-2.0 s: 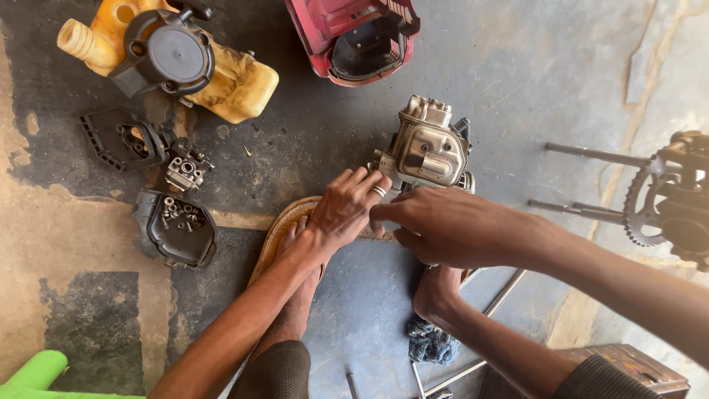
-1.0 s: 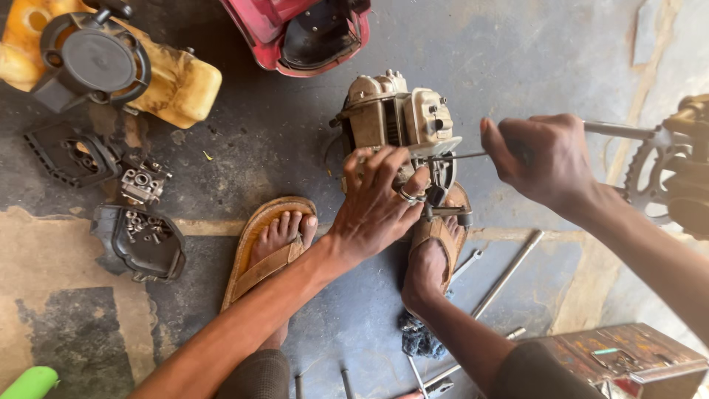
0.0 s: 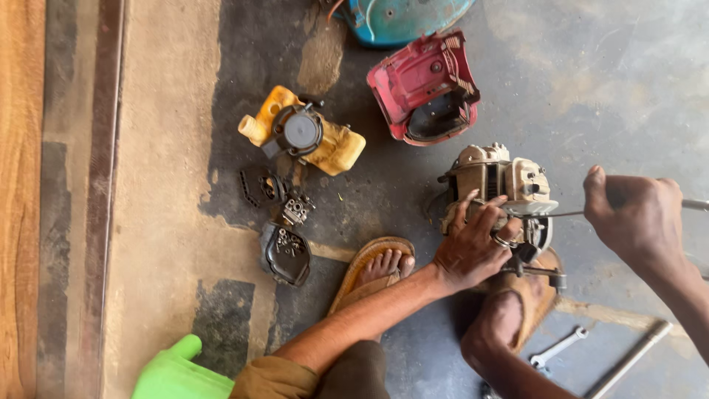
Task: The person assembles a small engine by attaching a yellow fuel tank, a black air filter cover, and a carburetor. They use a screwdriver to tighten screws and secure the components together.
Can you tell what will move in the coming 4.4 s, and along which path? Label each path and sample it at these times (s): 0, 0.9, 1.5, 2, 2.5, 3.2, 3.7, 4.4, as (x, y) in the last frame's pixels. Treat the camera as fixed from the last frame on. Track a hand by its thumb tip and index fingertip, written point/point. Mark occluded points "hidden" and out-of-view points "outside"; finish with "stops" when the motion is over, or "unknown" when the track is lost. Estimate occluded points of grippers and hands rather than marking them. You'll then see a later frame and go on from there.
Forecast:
small metal engine: (495, 199) (494, 207) (490, 195) (497, 189) (504, 186) (476, 161) (483, 169) (497, 192)
teal T-handle screwdriver: (578, 213) (577, 229) (640, 199) (573, 234) (585, 235) stops
left hand: (508, 247)/(516, 221) (508, 252)/(522, 227) (513, 225)/(535, 203) (518, 219)/(558, 190) (528, 221)/(578, 197) (502, 196)/(559, 173) (509, 211)/(558, 199) (529, 253)/(564, 237)
right hand: (591, 173)/(599, 208) (593, 186)/(601, 221) (643, 225)/(640, 228) (570, 260)/(569, 242) (530, 275)/(524, 261) (515, 247)/(514, 232) (527, 269)/(523, 253) (530, 272)/(533, 258)

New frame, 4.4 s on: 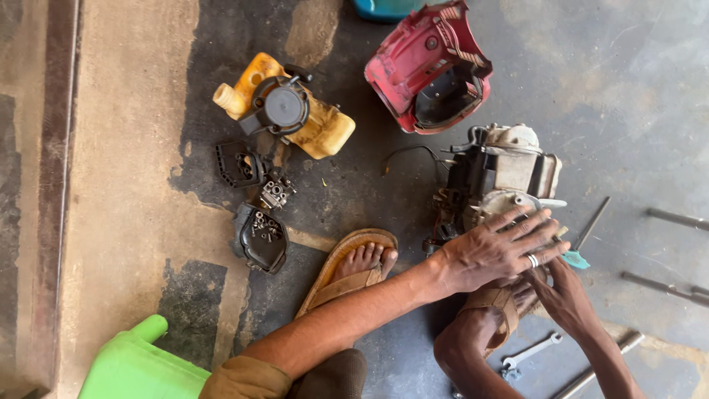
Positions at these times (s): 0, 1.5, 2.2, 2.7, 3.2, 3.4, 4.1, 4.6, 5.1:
small metal engine: (502, 186) (513, 193) (513, 193) (513, 193) (513, 193) (513, 193) (513, 193) (492, 185) (486, 183)
yellow fuel tank: (308, 120) (308, 120) (293, 109) (362, 190) (526, 301) (519, 311) (519, 266) (493, 260) (488, 255)
round black recoil starter cover: (281, 106) (307, 165) (359, 200) stops
left hand: (532, 256)/(572, 242) (325, 196)/(301, 147) (349, 166)/(321, 129) (420, 237)/(398, 206) (542, 307)/(505, 286) (503, 225)/(487, 201) (489, 292)/(462, 202) (466, 270)/(443, 204) (471, 255)/(445, 197)
right hand: (528, 272)/(533, 257) (577, 269)/(581, 267) (573, 274)/(577, 265) (503, 324)/(496, 289) (549, 339)/(533, 282) (579, 338)/(555, 305) (556, 277)/(545, 264) (547, 261)/(542, 238) (543, 249)/(522, 238)

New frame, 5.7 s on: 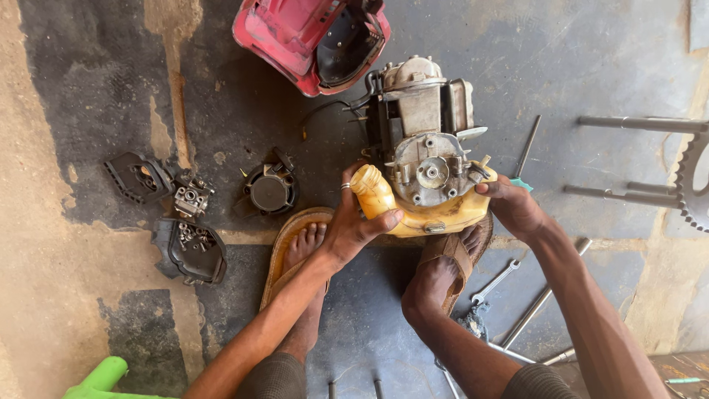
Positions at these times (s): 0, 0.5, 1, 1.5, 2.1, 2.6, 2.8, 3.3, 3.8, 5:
small metal engine: (421, 133) (433, 129) (432, 129) (423, 133) (410, 135) (426, 137) (433, 141) (427, 137) (420, 143) (415, 122)
yellow fuel tank: (427, 216) (436, 218) (428, 214) (415, 217) (404, 219) (422, 218) (427, 226) (413, 221) (409, 225) (451, 221)
round black recoil starter cover: (270, 190) (270, 190) (270, 190) (270, 190) (270, 190) (270, 190) (270, 190) (270, 190) (265, 177) (438, 167)
left hand: (395, 219)/(367, 165) (405, 214)/(372, 165) (395, 198)/(376, 170) (381, 200)/(367, 162) (370, 208)/(362, 185) (390, 201)/(372, 176) (396, 212)/(376, 179) (302, 214)/(263, 150) (293, 206)/(250, 150) (484, 181)/(418, 110)
right hand: (480, 190)/(457, 176) (488, 184)/(472, 158) (500, 163)/(480, 149) (480, 175)/(458, 163) (472, 176)/(451, 168) (497, 160)/(478, 146) (445, 252)/(472, 160) (424, 243)/(432, 169) (413, 246)/(463, 152) (414, 246)/(485, 156)

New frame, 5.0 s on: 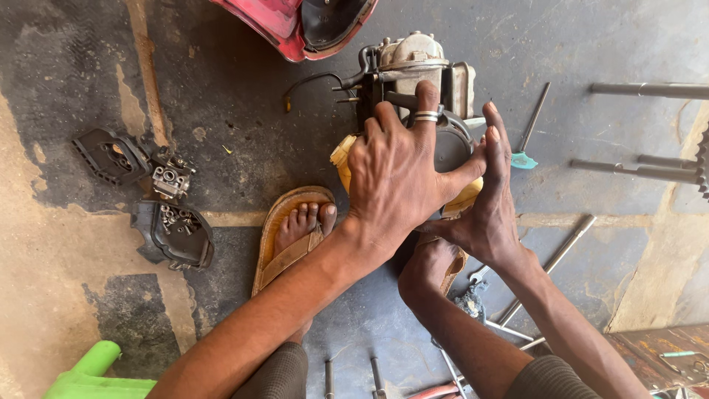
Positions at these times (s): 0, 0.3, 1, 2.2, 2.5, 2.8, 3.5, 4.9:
yellow fuel tank: (452, 204) (452, 203) (406, 202) (402, 212) (405, 215) (406, 216) (397, 210) (393, 207)
round black recoil starter cover: (441, 146) (437, 153) (427, 161) (425, 165) (433, 167) (431, 168) (428, 166) (429, 172)
left hand: (489, 161)/(419, 81) (470, 182)/(408, 76) (438, 213)/(410, 111) (415, 226)/(411, 165) (409, 226)/(415, 173) (413, 230)/(407, 168) (431, 237)/(405, 147) (430, 210)/(410, 147)
right hand: (412, 228)/(493, 135) (408, 226)/(479, 134) (434, 238)/(446, 132) (442, 229)/(435, 154) (449, 229)/(434, 157) (440, 230)/(422, 161) (436, 221)/(421, 146) (432, 231)/(448, 141)

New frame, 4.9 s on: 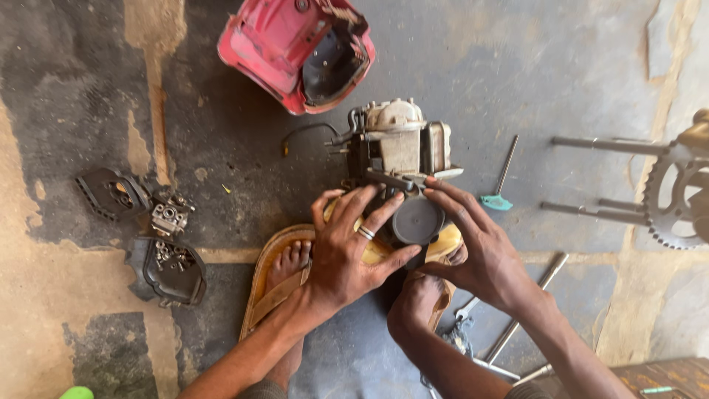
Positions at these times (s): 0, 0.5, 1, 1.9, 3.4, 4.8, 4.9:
left hand: (415, 254)/(396, 197) (417, 262)/(399, 206) (419, 261)/(402, 202) (417, 256)/(401, 197) (194, 281)/(190, 269) (172, 264)/(165, 251) (175, 264)/(165, 252)
right hand: (418, 273)/(430, 192) (417, 280)/(429, 198) (418, 280)/(432, 194) (423, 278)/(433, 191) (457, 248)/(486, 182) (463, 248)/(480, 204) (463, 248)/(478, 205)

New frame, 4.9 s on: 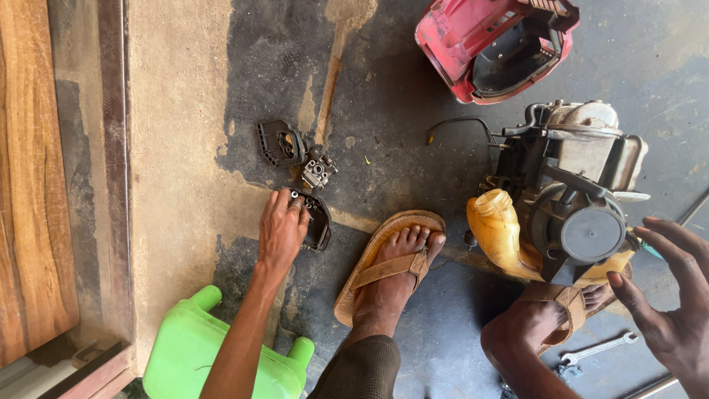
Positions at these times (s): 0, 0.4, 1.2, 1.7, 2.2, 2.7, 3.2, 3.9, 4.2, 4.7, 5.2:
handful of small screws: (297, 204) (260, 217) (289, 217) (364, 235) (511, 281) (467, 267) (466, 257) (487, 266) (496, 268) (510, 272) (524, 276)
small dark screw: hidden hidden hidden hidden (568, 297) (594, 253) (595, 251) (593, 250) hidden hidden hidden
left hand: (302, 212)/(297, 199) (258, 201)/(264, 202) (303, 220)/(294, 215) (395, 240)/(390, 234) (568, 312)/(556, 301) (498, 272)/(492, 278) (485, 265)/(486, 268) (494, 259)/(510, 266) (510, 269)/(533, 262) (512, 277)/(538, 274) (522, 285)/(542, 270)
right hand: (605, 278)/(642, 236) (603, 277)/(641, 236) (615, 271)/(644, 233) (607, 314)/(633, 282) (566, 322)/(579, 303) (606, 266)/(615, 258) (592, 263)/(602, 258) (592, 264)/(594, 251) (581, 293)/(591, 277) (514, 314)/(516, 286) (527, 303)/(531, 283)

